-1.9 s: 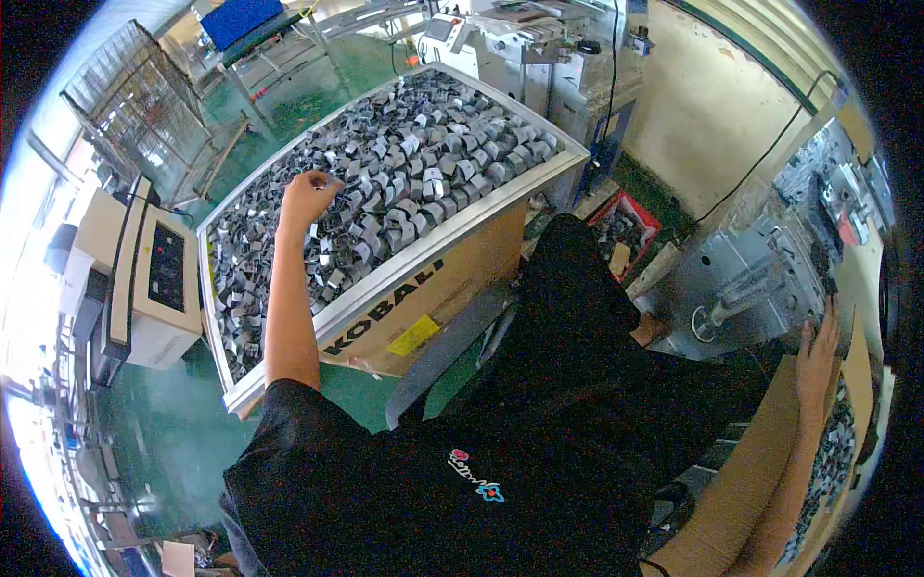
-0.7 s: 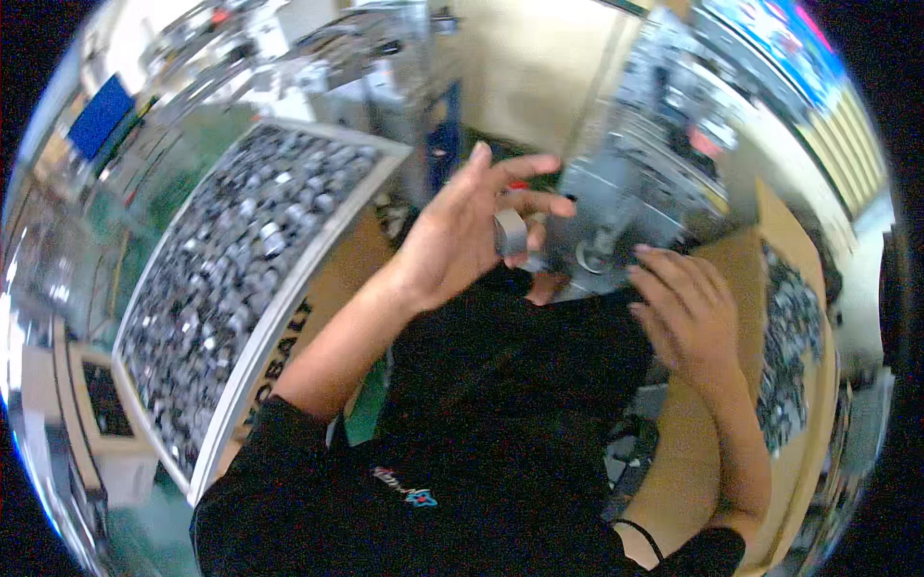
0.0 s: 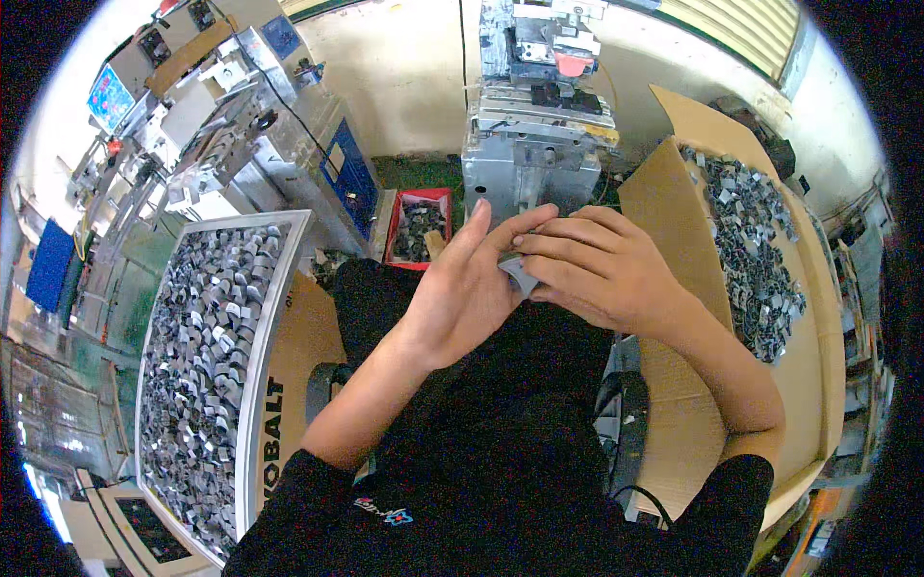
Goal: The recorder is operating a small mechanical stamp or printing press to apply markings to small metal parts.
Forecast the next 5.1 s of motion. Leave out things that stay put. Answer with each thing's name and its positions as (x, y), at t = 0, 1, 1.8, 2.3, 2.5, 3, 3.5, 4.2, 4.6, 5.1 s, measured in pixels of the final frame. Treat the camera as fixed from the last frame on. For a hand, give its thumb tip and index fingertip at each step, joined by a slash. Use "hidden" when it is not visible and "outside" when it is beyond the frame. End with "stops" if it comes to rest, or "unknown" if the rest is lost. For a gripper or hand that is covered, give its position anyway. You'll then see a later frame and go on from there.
small curved gray metal part: (518, 274) (530, 294) (533, 332) (528, 332) (525, 324) (533, 280) (531, 278) (530, 275) (604, 134) (582, 91)
left hand: (477, 197)/(556, 214) (522, 309)/(534, 269) (534, 338)/(536, 314) (531, 344)/(530, 322) (532, 340)/(534, 319) (512, 315)/(524, 280) (505, 306)/(520, 279) (499, 223)/(508, 209) (564, 100)/(547, 79) (563, 81)/(545, 72)
right hand: (551, 291)/(532, 270) (571, 304)/(530, 294) (561, 328)/(520, 331) (555, 331)/(513, 333) (551, 328)/(510, 328) (559, 295)/(512, 299) (556, 296)/(511, 297) (564, 288)/(524, 262) (612, 156)/(608, 130) (587, 96)/(588, 87)

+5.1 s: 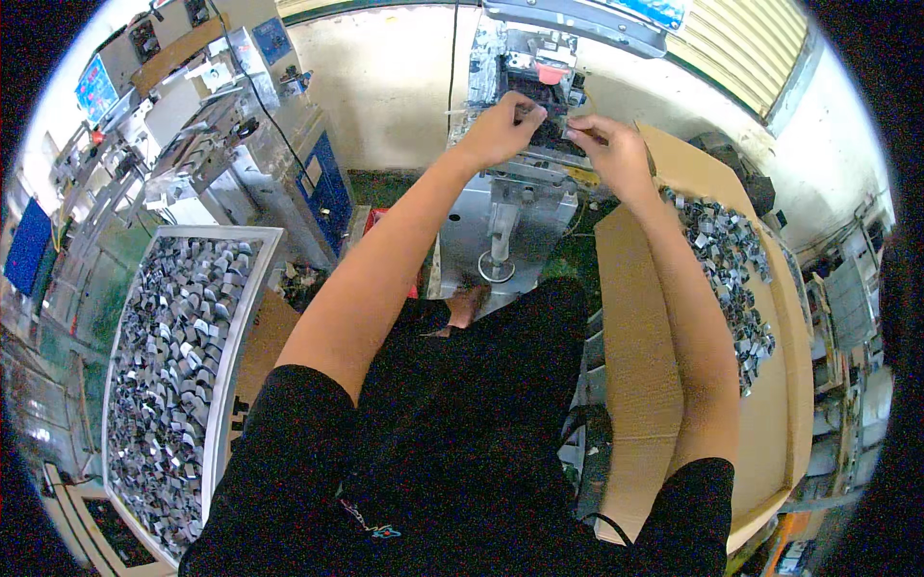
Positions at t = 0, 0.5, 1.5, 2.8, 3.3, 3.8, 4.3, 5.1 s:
small curved gray metal part: (567, 128) (552, 123) hidden hidden hidden hidden (526, 131) (534, 107)
small curved gray metal part: (537, 113) (532, 102) (129, 389) hidden hidden hidden hidden hidden
small curved gray metal part: hidden hidden hidden hidden hidden hidden (705, 153) (560, 123)
left hand: (550, 118)/(532, 105) (544, 104)/(526, 104) (139, 379)/(130, 373) (157, 360)/(152, 351) (368, 319)/(368, 310) (411, 340)/(410, 334) (543, 147)/(537, 125) (541, 105)/(524, 106)
right hand: (572, 135)/(574, 125) (559, 127)/(561, 127) (588, 167)/(585, 137) (728, 200)/(727, 186) (720, 227)/(720, 217) (715, 216)/(720, 203) (699, 163)/(703, 139) (562, 131)/(566, 125)

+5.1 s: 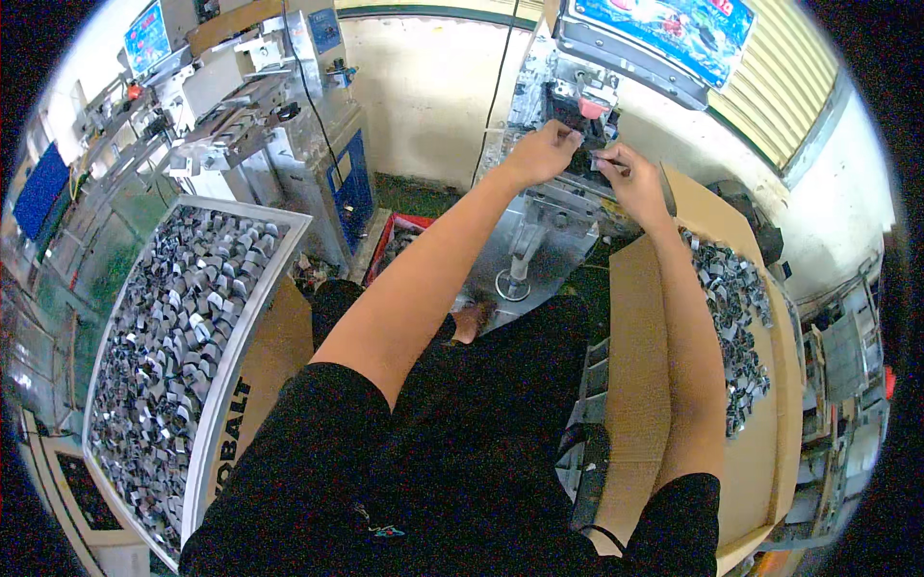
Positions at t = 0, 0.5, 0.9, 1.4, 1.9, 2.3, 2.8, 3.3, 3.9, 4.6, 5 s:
small curved gray metal part: (575, 137) (574, 132) (458, 241) (175, 326) (158, 364) (164, 388) hidden hidden hidden hidden hidden
small curved gray metal part: (596, 156) (595, 153) hidden hidden hidden hidden hidden hidden (558, 147) stops
left hand: (582, 137)/(565, 135) (583, 131)/(567, 129) (466, 255)/(461, 231) (184, 335)/(170, 318) (168, 374)/(156, 359) (173, 399)/(160, 385) (182, 401)/(166, 387) (193, 342)/(191, 331) (463, 310)/(469, 294) (488, 321)/(492, 310) (476, 323)/(478, 313)
right hand: (599, 163)/(602, 158) (595, 165)/(596, 163) (603, 200)/(608, 163) (612, 230)/(622, 189) (614, 236)/(623, 194) (616, 238)/(625, 196) (614, 237)/(621, 195) (690, 226)/(691, 205) (700, 267)/(709, 269) stops

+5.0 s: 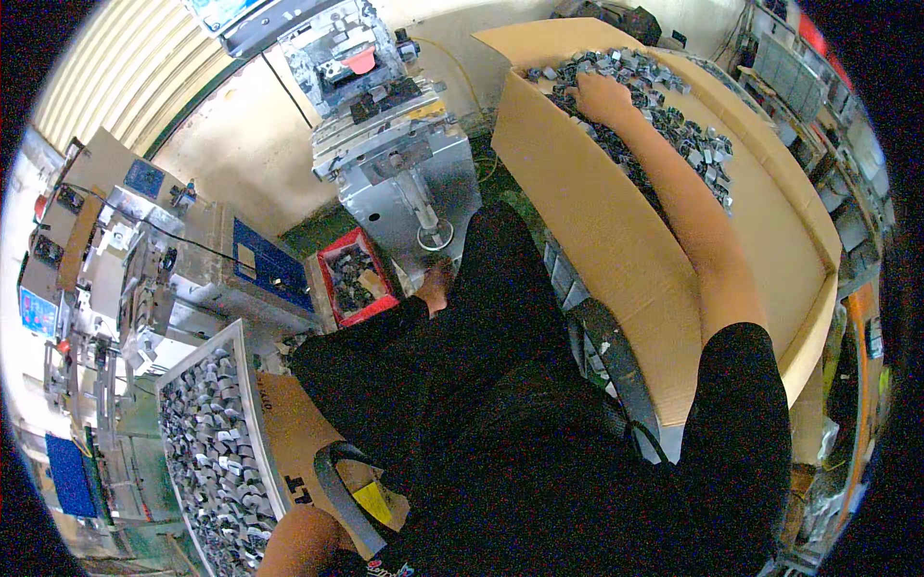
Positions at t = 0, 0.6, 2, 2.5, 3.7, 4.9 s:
small curved gray metal part: (364, 102) (364, 102) (371, 99) (362, 85) (363, 84) (192, 435)
small curved gray metal part: hidden (580, 82) (448, 59) (384, 79) (370, 99) (370, 99)
left hand: (437, 286)/(433, 277) (192, 562)/(158, 525) (388, 94)/(367, 87) (357, 81)/(350, 95) (361, 82)/(354, 96) (191, 434)/(182, 431)
right hand: (569, 89)/(584, 85) (578, 86)/(585, 81) (446, 49)/(451, 45) (383, 75)/(393, 73) (418, 79)/(416, 70) (558, 74)/(564, 67)

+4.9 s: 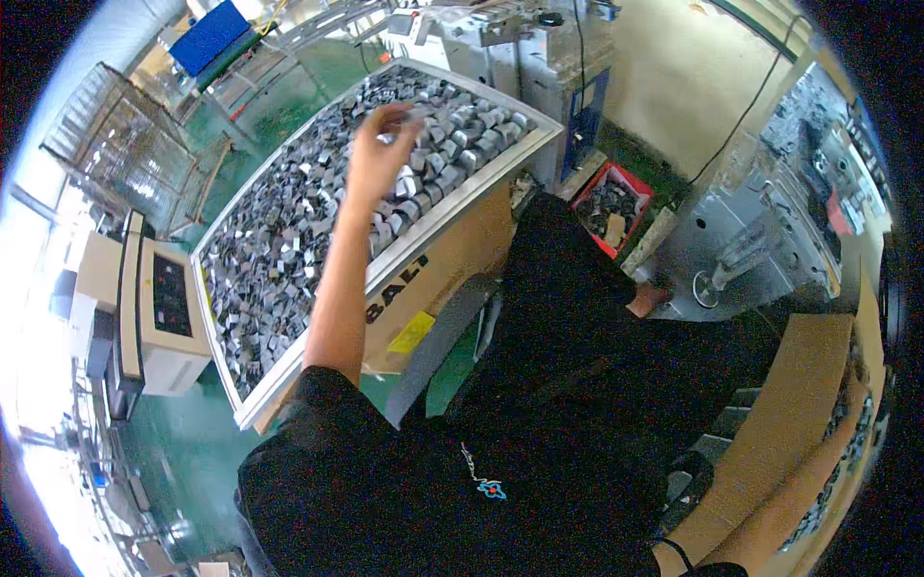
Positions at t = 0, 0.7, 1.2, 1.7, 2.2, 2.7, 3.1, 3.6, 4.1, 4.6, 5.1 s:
small curved gray metal part: hidden hidden hidden hidden hidden (854, 350) (859, 287) (843, 272) (843, 292) (839, 290) (837, 281)
left hand: (419, 123)/(409, 110) (321, 271)/(314, 251) (341, 284)/(334, 262) (336, 271)/(327, 253) (553, 198)/(549, 197) (807, 241)/(813, 223) (825, 236)/(816, 199) (820, 244)/(810, 201) (818, 241)/(811, 197) stops
right hand: (852, 357)/(855, 357) (860, 359)/(858, 360) (861, 360)/(860, 361) (862, 359)/(863, 361) (864, 361)/(870, 362) (863, 341)/(866, 348) (858, 295)/(863, 288) (843, 283)/(848, 272) (836, 310)/(843, 301) (833, 304)/(838, 300) (828, 301)/(831, 291)

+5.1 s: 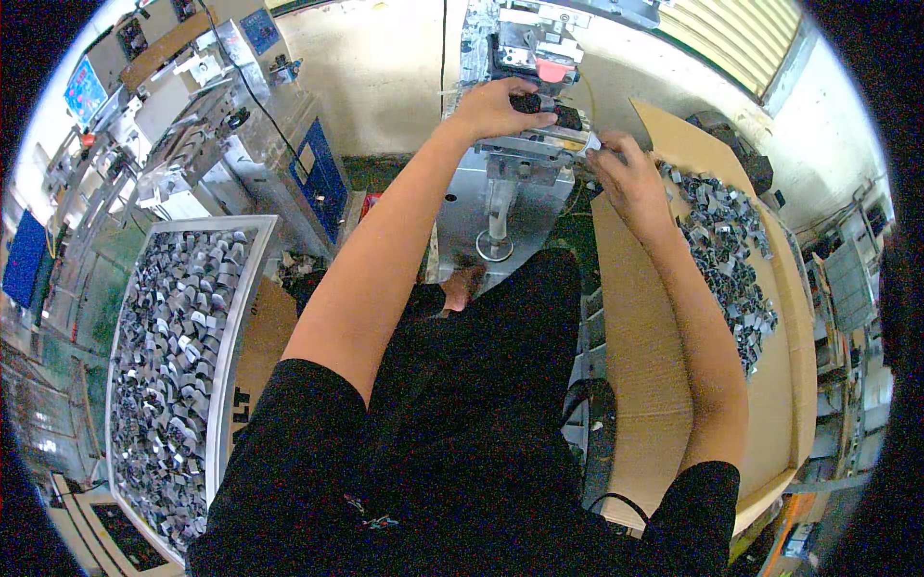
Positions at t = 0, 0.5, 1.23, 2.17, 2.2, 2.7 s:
small curved gray metal part: (530, 100) (540, 96) (520, 73) (151, 338) stops
small curved gray metal part: (593, 143) (590, 122) (549, 99) hidden hidden hidden
left hand: (553, 125)/(526, 91) (553, 111)/(536, 90) (536, 79)/(510, 78) (155, 331)/(145, 327) (156, 332)/(145, 329) (164, 329)/(152, 325)
right hand: (597, 167)/(593, 156) (597, 137)/(599, 123) (549, 101)/(555, 100) (612, 153)/(602, 123) (620, 151)/(611, 124) (700, 190)/(708, 179)

